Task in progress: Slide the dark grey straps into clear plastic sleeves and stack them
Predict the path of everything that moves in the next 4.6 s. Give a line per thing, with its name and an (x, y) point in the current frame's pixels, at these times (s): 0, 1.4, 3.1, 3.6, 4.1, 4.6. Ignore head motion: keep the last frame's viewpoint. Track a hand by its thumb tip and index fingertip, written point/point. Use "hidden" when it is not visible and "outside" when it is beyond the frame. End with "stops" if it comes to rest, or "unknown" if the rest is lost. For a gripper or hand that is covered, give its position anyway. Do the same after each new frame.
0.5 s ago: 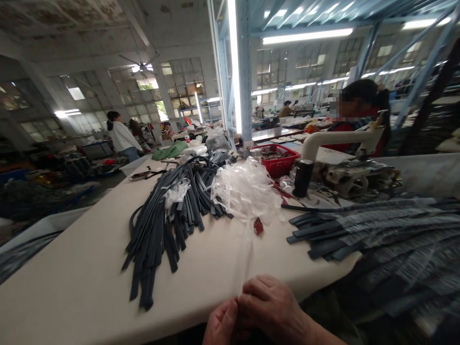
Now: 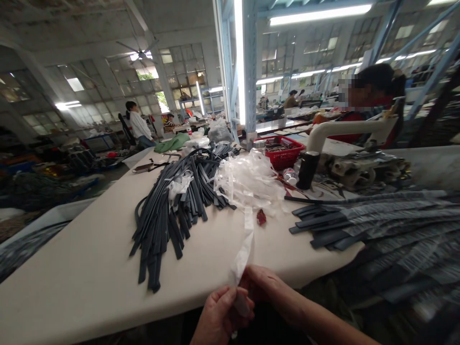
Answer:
clear plastic sleeve: (243, 257) (178, 254) (184, 242) (113, 272) (173, 282) (167, 281)
dark grey strap: hidden hidden (217, 270) (162, 289) (202, 285) (207, 280)
right hand: (246, 263)/(234, 279) (190, 239)/(190, 252) unknown

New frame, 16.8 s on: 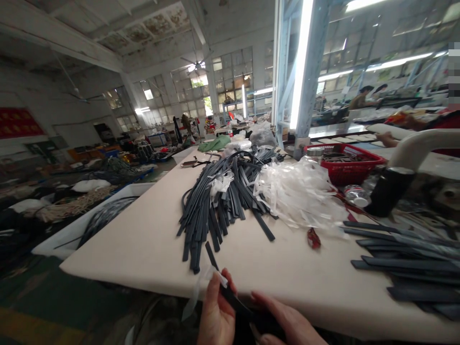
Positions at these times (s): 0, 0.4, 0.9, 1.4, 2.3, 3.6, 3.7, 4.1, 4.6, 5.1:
clear plastic sleeve: (201, 286) (193, 272) (191, 272) (193, 272) (194, 274) (190, 307) (188, 307) (200, 307) (210, 302) (214, 310)
dark grey strap: (237, 304) (234, 281) (234, 297) (234, 296) (232, 301) (222, 310) (221, 305) (225, 305) (236, 311) (233, 331)
left hand: (218, 276)/(217, 274) (198, 273)/(199, 268) (197, 274)/(198, 269) (195, 277)/(196, 270) (199, 278)/(199, 272) (215, 306)/(219, 301) (201, 308)/(201, 301) (208, 306)/(211, 300) (214, 303)/(217, 299) (224, 316)/(227, 313)

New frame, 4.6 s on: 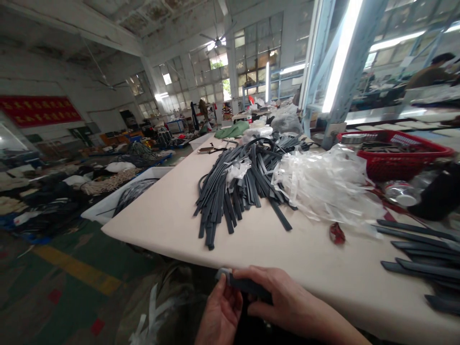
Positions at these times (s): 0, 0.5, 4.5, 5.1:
dark grey strap: (249, 287) (245, 302) hidden hidden
clear plastic sleeve: hidden hidden (284, 196) (272, 220)
left hand: (227, 277)/(230, 274) (236, 289)/(239, 286) unknown
right hand: (250, 305)/(230, 278) (237, 298)/(228, 302) (286, 198)/(282, 205) (285, 198)/(281, 199)

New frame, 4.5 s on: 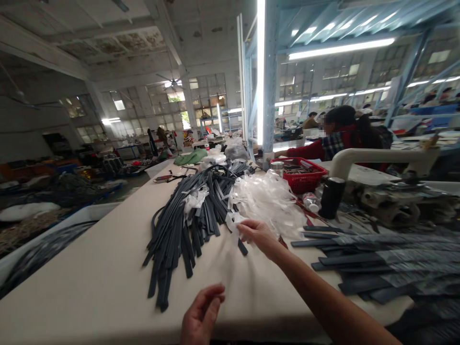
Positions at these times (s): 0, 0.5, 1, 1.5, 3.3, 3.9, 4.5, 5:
clear plastic sleeve: (234, 222) (226, 250) (220, 279) (217, 241) (47, 322) (191, 283) (144, 277) (156, 306)
dark grey strap: (242, 247) (242, 247) (242, 247) (242, 247) (231, 233) (223, 294) (190, 317) (195, 338)
right hand: (236, 224)/(235, 231) (235, 224)/(233, 225) (236, 262)/(229, 245) (214, 261)/(205, 271) (234, 244)/(237, 240) (237, 305)/(231, 308) unknown

